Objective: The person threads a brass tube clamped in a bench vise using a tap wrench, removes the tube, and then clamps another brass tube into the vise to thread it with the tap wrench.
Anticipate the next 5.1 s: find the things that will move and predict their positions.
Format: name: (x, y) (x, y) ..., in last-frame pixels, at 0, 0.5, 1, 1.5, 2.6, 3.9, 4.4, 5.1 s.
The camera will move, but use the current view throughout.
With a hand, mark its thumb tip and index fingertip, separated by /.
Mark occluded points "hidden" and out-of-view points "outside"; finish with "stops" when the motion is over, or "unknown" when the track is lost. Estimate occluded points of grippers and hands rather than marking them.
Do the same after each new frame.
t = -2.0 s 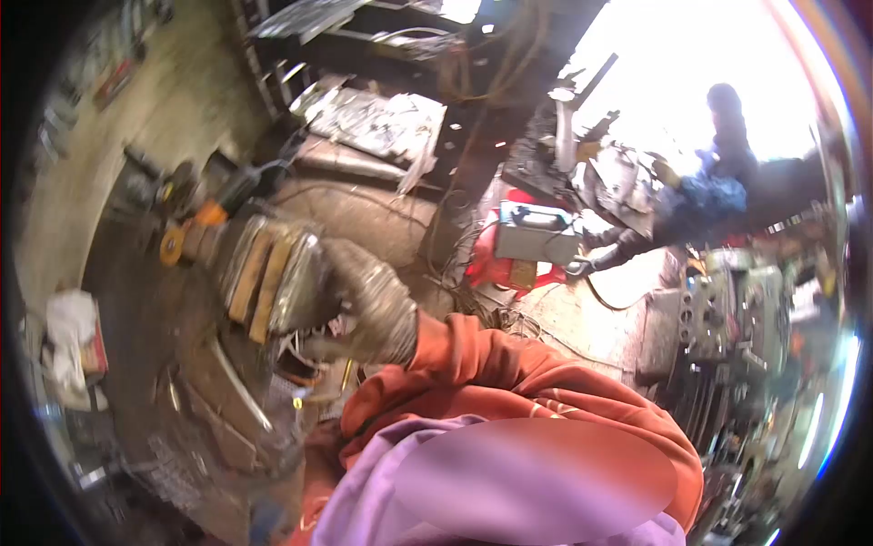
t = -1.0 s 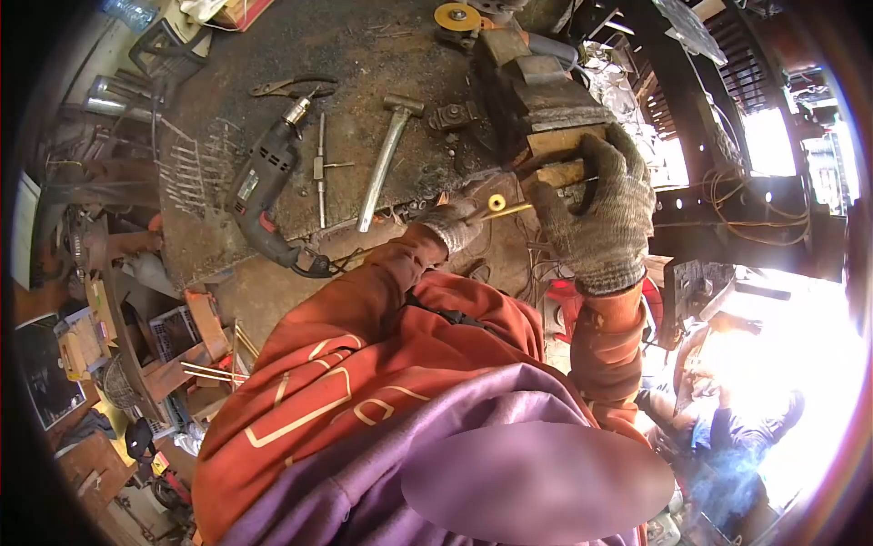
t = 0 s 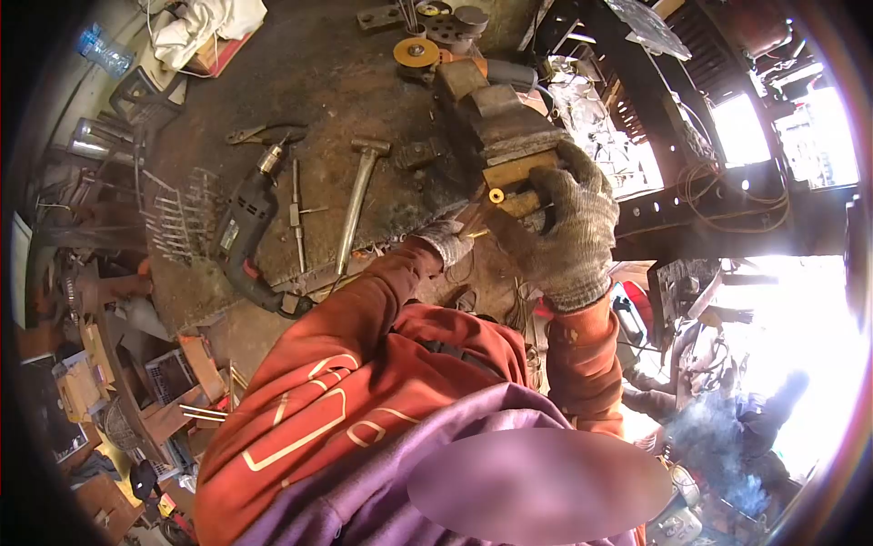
brass tube: (495, 197) (495, 201) (492, 191) (496, 191) (526, 188) (501, 189) (497, 183) (518, 170)
steel vise handle: hidden hidden (580, 250) (584, 251) (556, 279) (476, 303) (616, 242) (588, 251)
left hand: (455, 253)/(460, 240) (481, 233)/(473, 228) (481, 239)/(472, 239) (479, 236)/(468, 229) (477, 224)/(478, 223) (476, 226)/(476, 225) (480, 226)/(482, 217) (483, 231)/(473, 215)
right hand: (499, 213)/(533, 178) (574, 235)/(615, 195) (680, 239)/(636, 207) (626, 238)/(590, 218) (554, 254)/(565, 240) (463, 321)/(454, 292) (570, 243)/(597, 210) (617, 184)/(619, 162)

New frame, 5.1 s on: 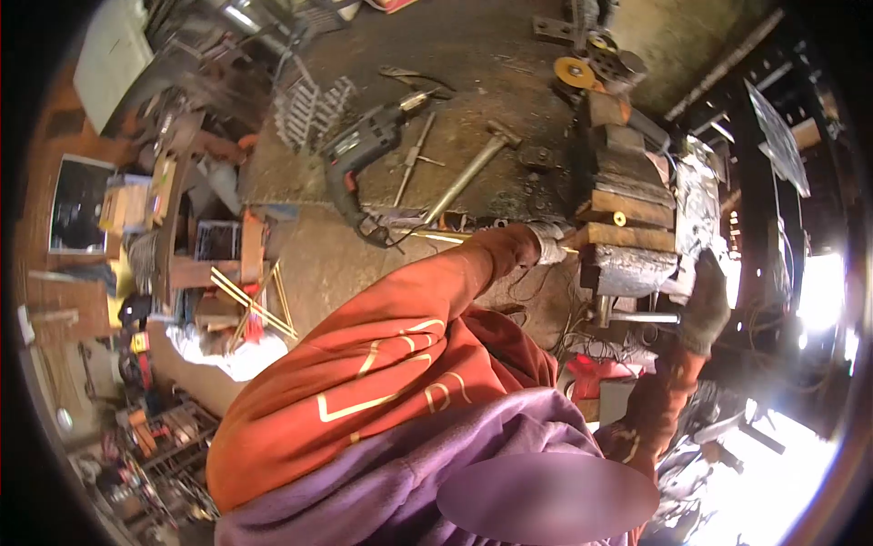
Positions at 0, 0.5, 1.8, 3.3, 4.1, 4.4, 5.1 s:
steel tap wrench: (412, 156) (412, 156) hidden hidden (666, 175) (661, 206) (633, 232)
left hand: (564, 257)/(563, 240) (456, 170)/(437, 152) (644, 218)/(676, 183) (618, 236)/(604, 216) (699, 197)/(695, 203) (710, 163)/(707, 159) (602, 241)/(653, 232)
right hand: (696, 270)/(706, 252) (678, 272)/(675, 264) (654, 201)/(641, 188) (610, 234)/(614, 188) (657, 201)/(628, 216) (678, 205)/(686, 213) (627, 194)/(626, 156)

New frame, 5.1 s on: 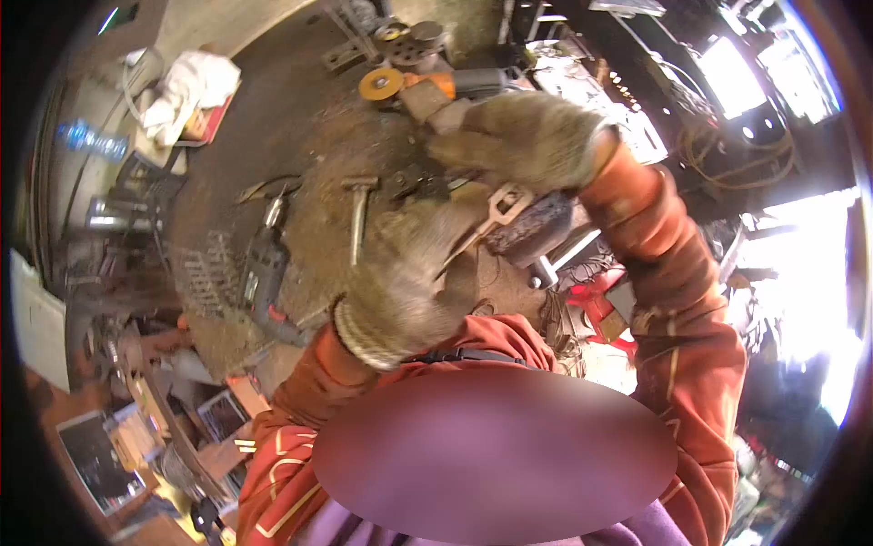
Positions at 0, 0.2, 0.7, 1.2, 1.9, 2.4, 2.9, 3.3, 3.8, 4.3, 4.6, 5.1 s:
steel tap wrench: (507, 203) (509, 203) (491, 198) (516, 168) (497, 179) (481, 187) (520, 162) (503, 175) (507, 161) (510, 150) (504, 183) (509, 159)
left hand: (469, 256)/(507, 216) (489, 231)/(490, 187) (471, 165)/(458, 171) (541, 126)/(536, 125) (487, 254)/(486, 220) (464, 183)/(452, 152) (565, 121)/(579, 107) (537, 264)/(555, 214) (540, 93)/(560, 86) (506, 217)/(503, 177) (461, 101)/(469, 86) (564, 268)/(552, 188)
right hand: (479, 175)/(453, 142) (496, 179)/(485, 171) (500, 221)/(499, 209) (502, 174)/(494, 200) (445, 190)/(410, 154) (498, 199)/(493, 192) (493, 196)/(489, 194) (442, 60)/(458, 35) (450, 204)/(465, 126) (441, 89)/(437, 66) (515, 171)/(517, 109) (485, 50)/(486, 34)

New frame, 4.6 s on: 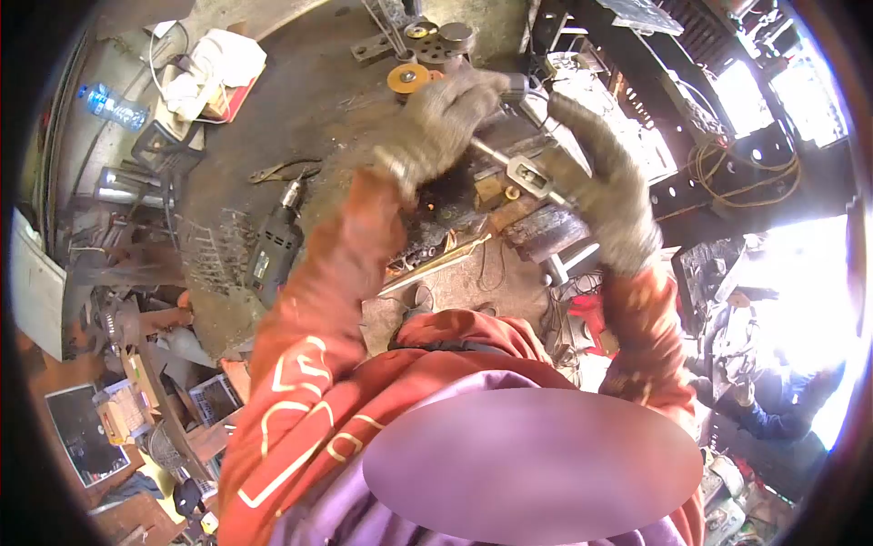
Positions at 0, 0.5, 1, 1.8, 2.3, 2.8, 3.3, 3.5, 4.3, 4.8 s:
steel tap wrench: (529, 176) (538, 151) (518, 171) (526, 175) (520, 175) (518, 174) (515, 173) (549, 179) (569, 186) (647, 187)
left hand: (493, 97)/(500, 84) (588, 250)/(579, 178) (548, 58)/(526, 85) (635, 270)/(638, 225) (493, 220)/(500, 203) (604, 194)/(600, 184) (501, 141)/(470, 131) (601, 189)/(592, 152) (602, 196)/(564, 142) (618, 224)/(652, 239)
right hand: (543, 162)/(547, 108) (521, 51)/(521, 37) (639, 249)/(607, 232) (486, 300)/(485, 294) (482, 247)/(483, 242) (487, 252)/(488, 246) (505, 280)/(515, 245) (492, 270)/(499, 239) (460, 247)/(465, 225) (473, 247)/(477, 231)

